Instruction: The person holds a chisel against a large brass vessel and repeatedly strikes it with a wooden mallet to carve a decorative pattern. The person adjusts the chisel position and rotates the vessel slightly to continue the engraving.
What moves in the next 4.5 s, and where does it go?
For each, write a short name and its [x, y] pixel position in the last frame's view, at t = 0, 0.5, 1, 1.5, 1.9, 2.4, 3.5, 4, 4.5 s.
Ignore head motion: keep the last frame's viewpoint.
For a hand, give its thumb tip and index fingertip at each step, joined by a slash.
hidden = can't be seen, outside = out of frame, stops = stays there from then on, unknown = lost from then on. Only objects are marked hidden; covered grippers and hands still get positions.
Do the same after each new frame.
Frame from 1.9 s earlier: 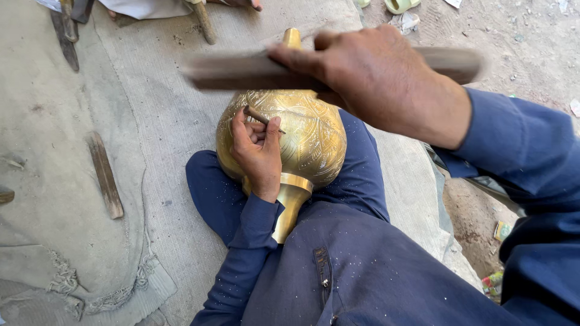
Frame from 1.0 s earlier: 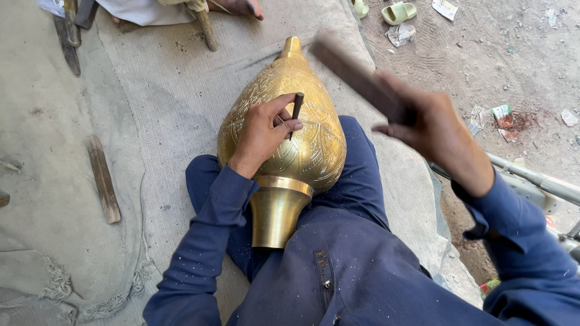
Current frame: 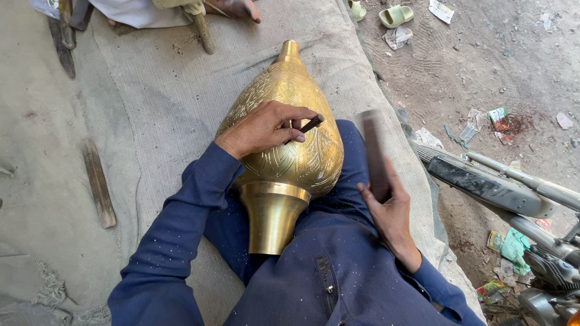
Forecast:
small metal chisel: [305, 128] [302, 125] [292, 121] [302, 129] [302, 129] [305, 133] [272, 118] [257, 128] [259, 125]
flat wooden mallet stick: [377, 168] [389, 146] [382, 135] [385, 143] [367, 166] [389, 158] [350, 72] [362, 79] [357, 73]
left hand: [303, 141]/[318, 114] [302, 139]/[311, 111] [294, 133]/[297, 107] [300, 143]/[311, 116] [300, 142]/[315, 119] [299, 145]/[316, 125] [282, 124]/[271, 100] [270, 128]/[251, 117] [273, 124]/[253, 111]
right hand: [356, 186]/[384, 150] [365, 167]/[385, 126] [359, 160]/[378, 118] [366, 166]/[389, 126] [354, 188]/[374, 151] [361, 171]/[383, 142] [346, 97]/[321, 59] [316, 92]/[275, 60] [313, 93]/[277, 51]

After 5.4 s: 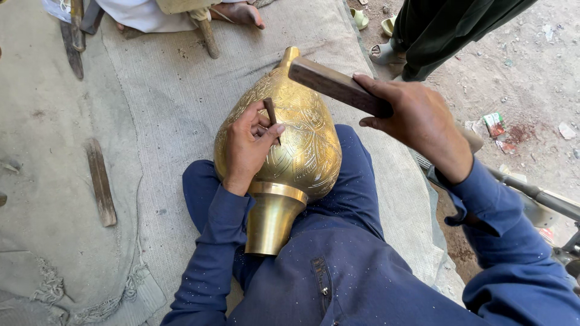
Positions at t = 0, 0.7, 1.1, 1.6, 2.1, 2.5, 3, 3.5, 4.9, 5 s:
small metal chisel: [273, 120] [282, 127] [278, 127] [272, 129] [268, 134] [270, 129] [286, 132] [304, 138] stops
flat wooden mallet stick: [381, 105] [362, 110] [360, 96] [351, 94] [376, 106] [362, 96] [385, 129] [375, 169] [379, 153] [364, 165]
left hand: [283, 127]/[273, 102] [290, 135]/[285, 107] [287, 133]/[277, 107] [281, 135]/[267, 110] [279, 136]/[259, 116] [281, 134]/[264, 114] [294, 139]/[288, 111] [301, 152]/[313, 124] stops
right hand: [361, 124]/[353, 76] [348, 127]/[345, 75] [348, 125]/[334, 73] [338, 118]/[312, 69] [338, 124]/[306, 78] [344, 119]/[318, 65] [365, 148]/[351, 98] [358, 191]/[377, 149] [355, 173]/[377, 130] [358, 179]/[376, 139]

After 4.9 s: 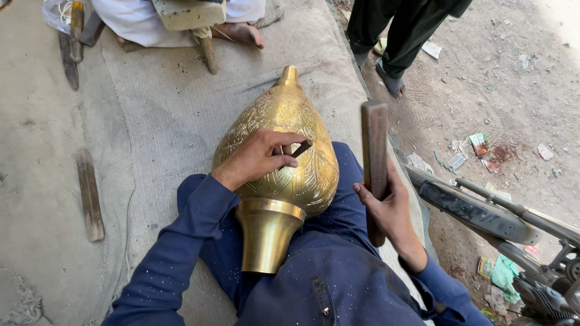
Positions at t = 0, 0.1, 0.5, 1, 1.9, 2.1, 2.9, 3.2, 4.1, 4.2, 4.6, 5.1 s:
small metal chisel: [297, 152] [299, 155] [305, 161] [296, 150] [271, 148] [270, 147] [286, 150] [277, 152] [275, 149] [278, 150] [286, 149] [299, 159]
flat wooden mallet stick: [375, 170] [361, 181] [356, 192] [360, 170] [374, 121] [376, 127] [365, 143] [376, 144] [357, 125] [378, 136] [367, 149] [370, 184]
left hand: [295, 166]/[306, 139] [296, 168]/[308, 142] [298, 170]/[315, 150] [294, 161]/[306, 134] [280, 151]/[268, 129] [280, 152]/[266, 132] [291, 161]/[291, 133] [286, 157]/[276, 133] [285, 154]/[274, 130] [287, 156]/[275, 132] [293, 160]/[289, 133] [300, 171]/[309, 145]
right hand: [352, 189]/[373, 148] [354, 196]/[372, 156] [354, 204]/[377, 172] [351, 188]/[365, 148] [337, 129]/[309, 100] [344, 140]/[318, 104] [352, 162]/[361, 119] [349, 151]/[335, 110] [350, 145]/[339, 94] [355, 153]/[335, 109] [356, 167]/[355, 116] [360, 200]/[381, 156]

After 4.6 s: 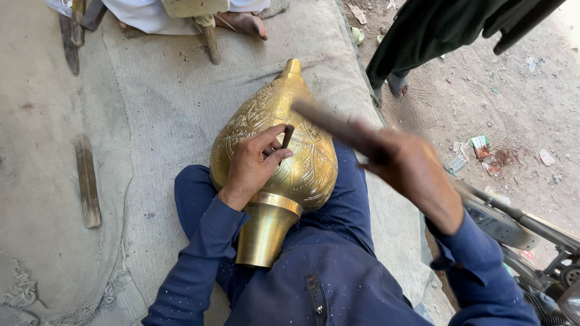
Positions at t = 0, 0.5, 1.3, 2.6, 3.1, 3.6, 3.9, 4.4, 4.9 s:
small metal chisel: [285, 142] [298, 153] [293, 128] [292, 131] [289, 132] [265, 127] [266, 126] [276, 126] [284, 128]
flat wooden mallet stick: [367, 145] [368, 182] [364, 201] [377, 127] [373, 138] [361, 118] [356, 84] [353, 87] [369, 112]
left hand: [292, 154]/[289, 126] [299, 165]/[309, 139] [296, 140]/[302, 115] [297, 142]/[299, 114] [292, 142]/[292, 115] [275, 131]/[256, 109] [276, 131]/[259, 109] [284, 132]/[275, 106] [291, 137]/[286, 110]
right hand: [355, 163]/[356, 112] [358, 197]/[381, 154] [339, 207]/[352, 187] [359, 151]/[366, 107] [359, 153]/[361, 106] [342, 133]/[328, 98] [334, 102]/[308, 65] [344, 118]/[325, 74] [355, 137]/[350, 87]

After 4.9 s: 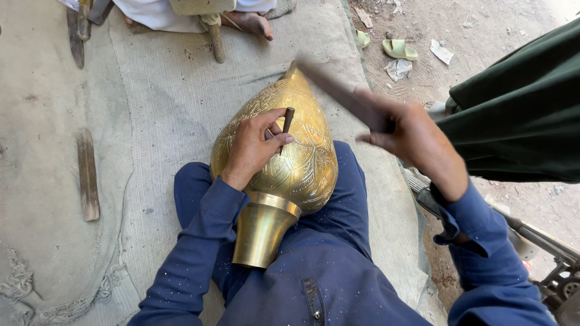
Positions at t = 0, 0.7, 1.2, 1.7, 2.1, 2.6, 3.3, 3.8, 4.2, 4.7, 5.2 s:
small metal chisel: [285, 129] [292, 129] [302, 133] [294, 128] [277, 126] [271, 129] [278, 128] [294, 130] [307, 142] [305, 131] [305, 131]
flat wooden mallet stick: [372, 116] [373, 148] [385, 157] [371, 139] [359, 94] [359, 94] [352, 94] [378, 133] [383, 173] [357, 182] [373, 161]
left hand: [292, 139]/[288, 112] [294, 139]/[301, 112] [298, 147]/[313, 121] [296, 141]/[302, 113] [285, 134]/[277, 108] [281, 133]/[263, 112] [288, 133]/[276, 109] [299, 143]/[299, 114] [303, 156]/[318, 130] [302, 143]/[318, 119] [303, 146]/[317, 119]
right hand: [356, 141]/[353, 91] [358, 171]/[374, 126] [358, 170]/[375, 148] [359, 156]/[375, 120] [351, 123]/[341, 76] [342, 116]/[318, 70] [346, 122]/[329, 77] [364, 156]/[370, 108] [358, 193]/[384, 156] [344, 200]/[364, 169] [353, 174]/[372, 139]

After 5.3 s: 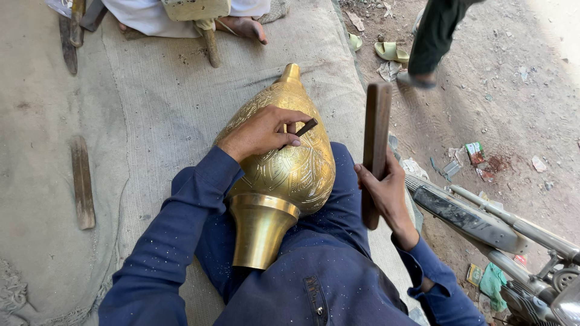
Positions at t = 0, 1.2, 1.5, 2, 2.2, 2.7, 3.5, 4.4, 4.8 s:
small metal chisel: [301, 131] [264, 128] [266, 126] [279, 126] [284, 128] [282, 122] [287, 148] [290, 151] [288, 155]
flat wooden mallet stick: [374, 156] [338, 80] [333, 80] [376, 106] [377, 123] [371, 166] [345, 186] [360, 184] [360, 185]
left hand: [299, 147]/[312, 120] [275, 131]/[257, 109] [277, 131]/[261, 110] [287, 133]/[281, 109] [291, 136]/[288, 109] [285, 131]/[287, 104] [284, 163]/[298, 134] [284, 165]/[300, 139] [282, 168]/[299, 143]
right hand: [353, 171]/[370, 136] [332, 105]/[313, 55] [333, 107]/[309, 67] [354, 127]/[338, 83] [360, 144]/[350, 98] [358, 188]/[370, 151] [334, 210]/[354, 170] [341, 210]/[362, 169] [341, 208]/[376, 169]

